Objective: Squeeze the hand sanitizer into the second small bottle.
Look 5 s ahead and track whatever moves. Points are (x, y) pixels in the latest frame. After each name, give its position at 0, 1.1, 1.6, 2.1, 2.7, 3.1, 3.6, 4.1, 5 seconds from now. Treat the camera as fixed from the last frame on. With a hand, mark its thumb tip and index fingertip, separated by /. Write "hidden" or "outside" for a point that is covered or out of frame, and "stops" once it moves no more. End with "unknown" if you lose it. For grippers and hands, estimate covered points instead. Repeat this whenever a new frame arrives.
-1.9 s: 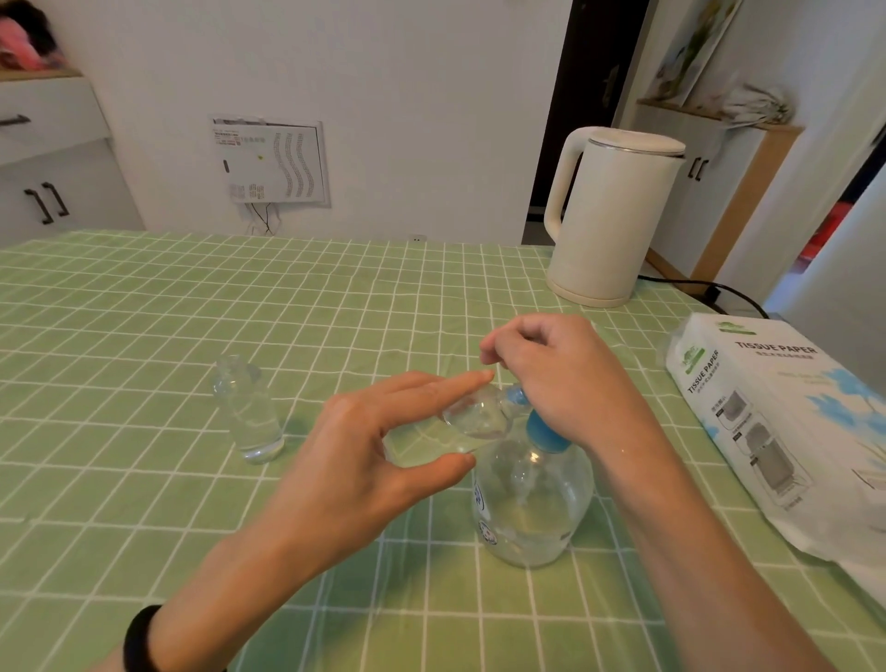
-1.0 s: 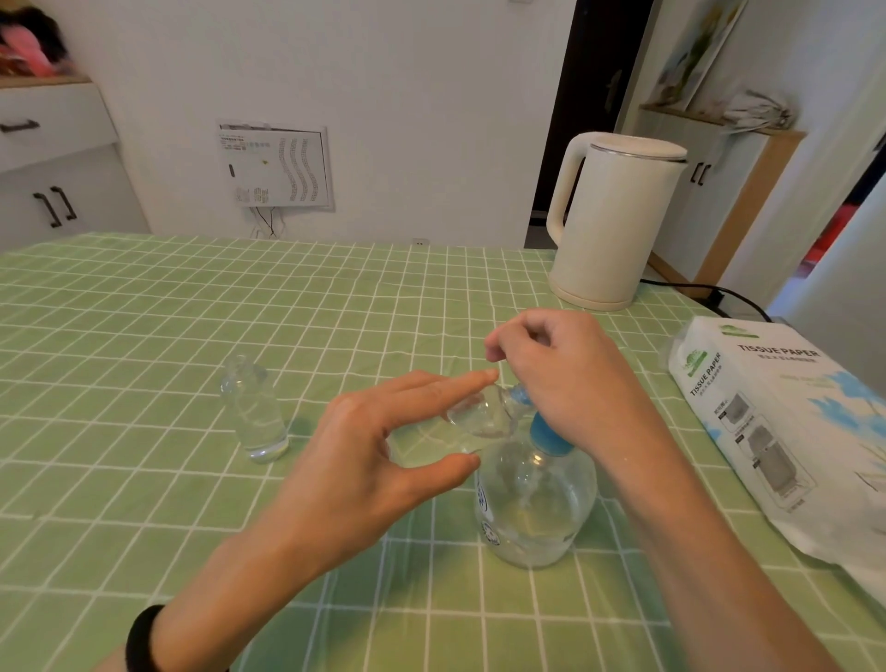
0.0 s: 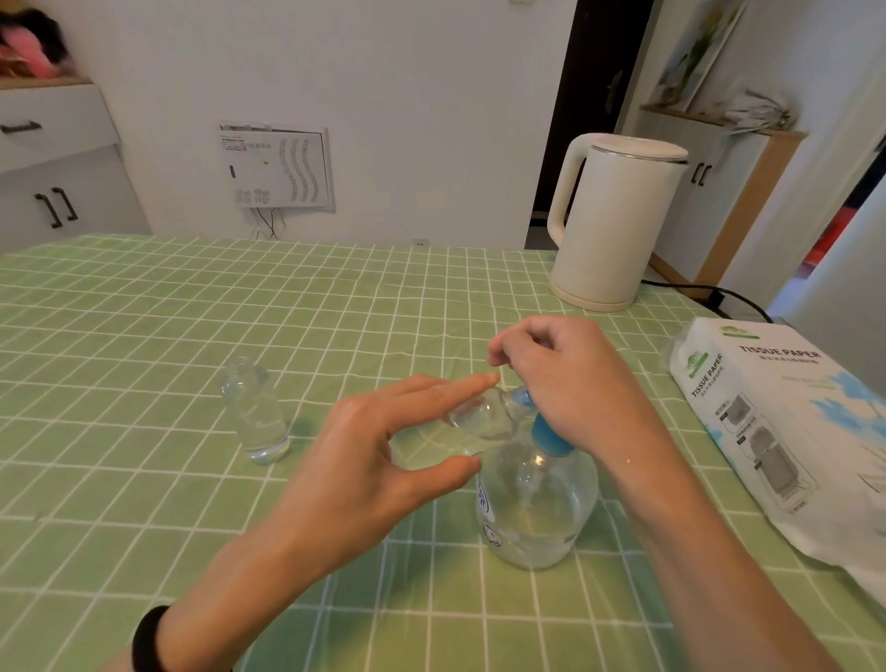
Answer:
left hand: (476, 460)/(488, 368) (477, 459)/(492, 367) (474, 461)/(492, 369) (476, 457)/(489, 368) (476, 461)/(490, 371) (474, 458)/(490, 365) (479, 459)/(494, 363) (483, 461)/(477, 367) (487, 459)/(482, 386)
right hand: (510, 330)/(495, 360) (509, 331)/(499, 357) (506, 333)/(494, 355) (504, 334)/(492, 359) (503, 340)/(485, 356) (507, 327)/(491, 349) (508, 317)/(494, 332) (507, 320)/(495, 338) (508, 335)/(493, 355)

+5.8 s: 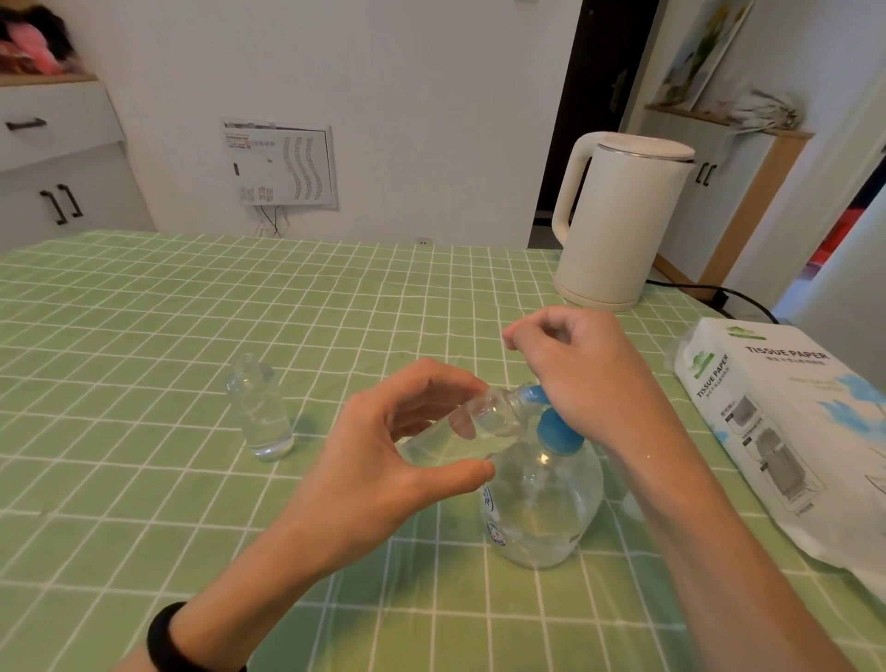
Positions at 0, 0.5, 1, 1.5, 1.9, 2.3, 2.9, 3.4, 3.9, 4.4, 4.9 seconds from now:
small clear plastic bottle: (462, 430) (458, 429) (450, 423) stops
left hand: (495, 460)/(489, 386) (486, 458)/(484, 385) (475, 450)/(472, 377) (477, 452)/(471, 378) (468, 447)/(464, 375) (469, 454)/(467, 381) stops

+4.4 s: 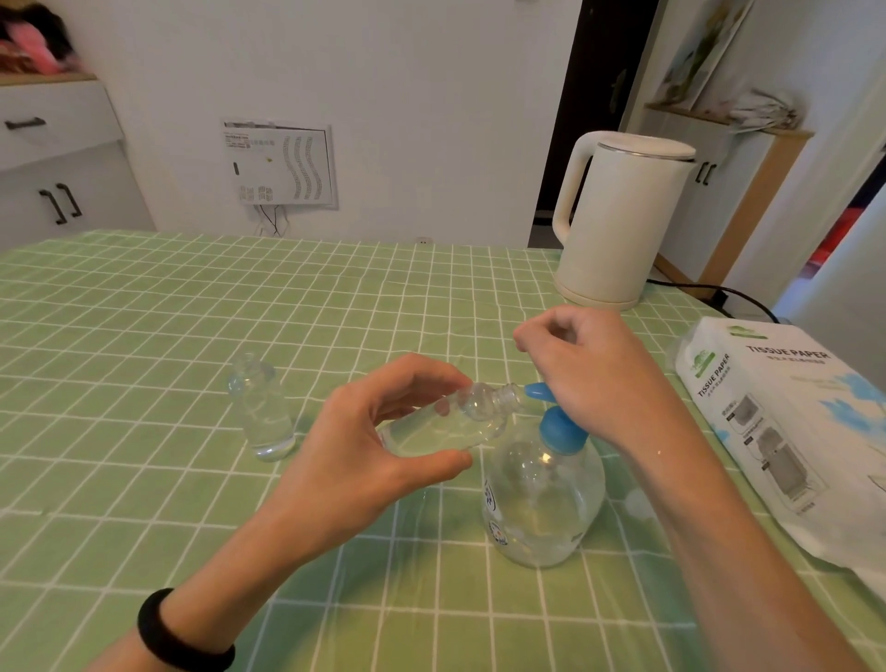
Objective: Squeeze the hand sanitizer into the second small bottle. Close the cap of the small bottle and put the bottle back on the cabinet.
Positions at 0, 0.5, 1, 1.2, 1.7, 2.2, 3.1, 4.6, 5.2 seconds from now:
small clear plastic bottle: (447, 421) (447, 423) (448, 422) (447, 422) (448, 420) (449, 422) (447, 421) (459, 424) (460, 469)
left hand: (467, 455)/(467, 381) (469, 452)/(467, 381) (471, 451)/(469, 381) (468, 452)/(467, 380) (467, 453)/(467, 381) (467, 451)/(467, 379) (467, 451)/(464, 381) (478, 457)/(467, 385) (473, 500)/(449, 431)
right hand: (523, 326)/(513, 350) (531, 324)/(515, 349) (528, 330)/(513, 354) (524, 325)/(513, 352) (526, 323)/(515, 350) (527, 323)/(513, 347) (525, 332)/(508, 354) (518, 319)/(506, 340) (572, 270)/(543, 269)

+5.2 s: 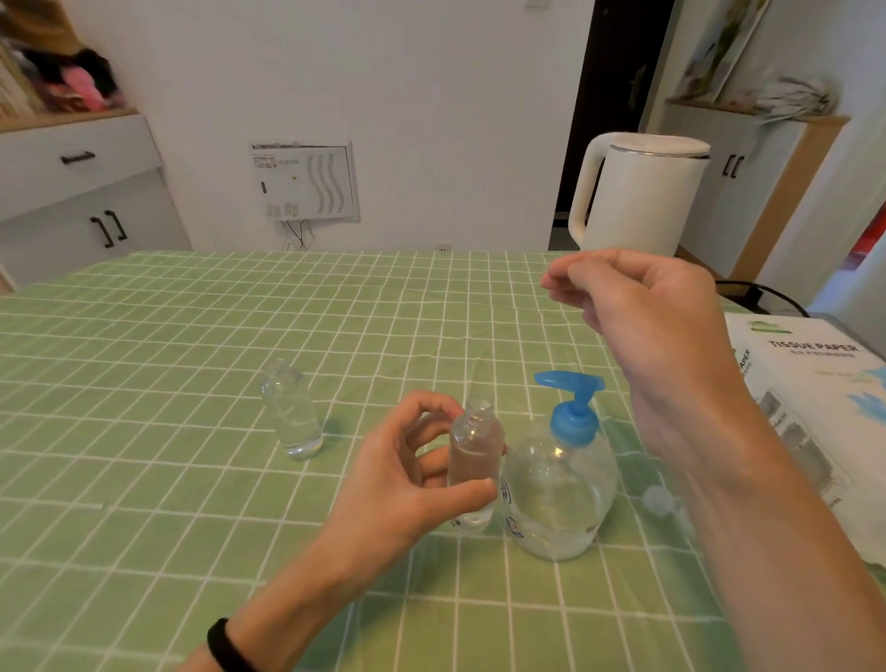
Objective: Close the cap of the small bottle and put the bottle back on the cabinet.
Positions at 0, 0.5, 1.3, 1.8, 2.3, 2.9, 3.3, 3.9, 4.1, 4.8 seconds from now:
small clear plastic bottle: (475, 464) (448, 531) (442, 549) (408, 522) (413, 533) (413, 538) (416, 542) (415, 542) (412, 541) (419, 545)
small translucent bottle cap: (659, 500) (659, 500) (665, 440) (463, 480) (474, 501) (468, 511) (474, 512) (473, 518) (469, 517) (479, 517)
left hand: (488, 493)/(464, 428) (471, 571)/(444, 490) (473, 583)/(445, 506) (447, 550)/(428, 474) (451, 561)/(439, 475) (455, 568)/(443, 484) (455, 571)/(445, 486) stops
right hand: (576, 271)/(548, 271) (661, 374)/(654, 360) (661, 444)/(673, 400) (469, 495)/(452, 453) (486, 508)/(464, 466) (493, 508)/(485, 448) (478, 522)/(462, 477) (471, 532)/(454, 463) (473, 540)/(461, 470) (469, 547)/(450, 507)

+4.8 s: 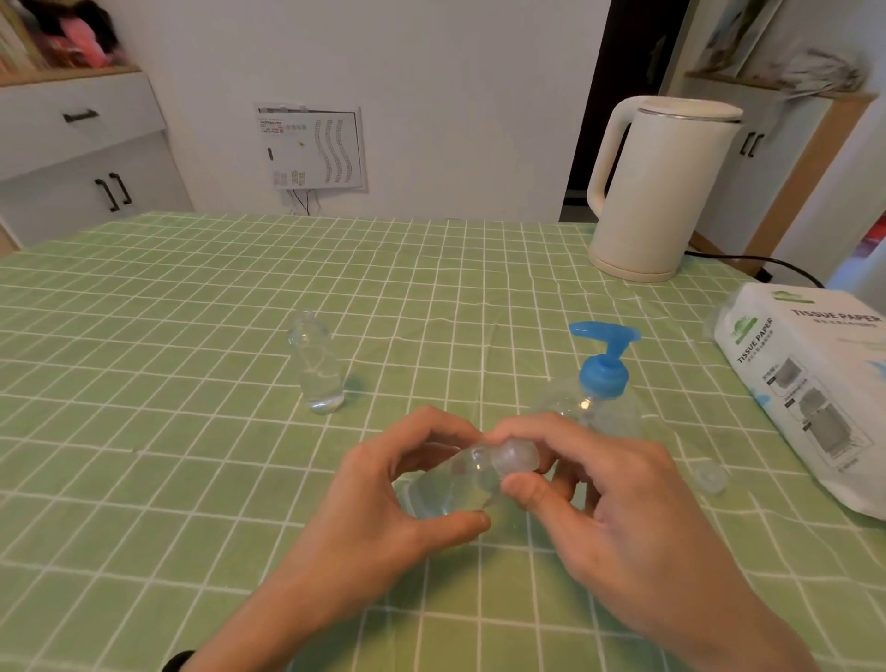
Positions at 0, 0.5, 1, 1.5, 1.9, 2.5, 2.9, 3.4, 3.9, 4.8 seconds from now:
small clear plastic bottle: (454, 485) (467, 428) (467, 386) (456, 384) stops
small clear plastic bottle: (317, 363) (317, 363) (317, 363) (317, 363) (314, 361) (429, 434) (436, 473) (446, 503) stops
small translucent bottle cap: (516, 457) (488, 389) (469, 333) (457, 332) stops
small translucent bottle cap: (709, 477) (709, 477) (709, 477) (690, 467) (663, 406) (582, 440) (538, 461) (515, 481) (523, 491) (521, 487)
left hand: (484, 512)/(479, 438) (485, 461)/(466, 392) (471, 403)/(457, 353) (391, 356)/(360, 284) (344, 376)/(298, 311) (454, 469)/(443, 384) (459, 509)/(453, 420) (474, 545)/(475, 450) (478, 553)/(482, 457) (481, 556)/(483, 455)
right hand: (503, 487)/(485, 449) (629, 403)/(603, 415) (678, 486)/(666, 441) (673, 474)/(674, 466) (657, 408)/(647, 380) (564, 456)/(559, 410) (536, 473)/(527, 427) (525, 491)/(500, 453) (523, 502)/(503, 468) (515, 506)/(512, 477)

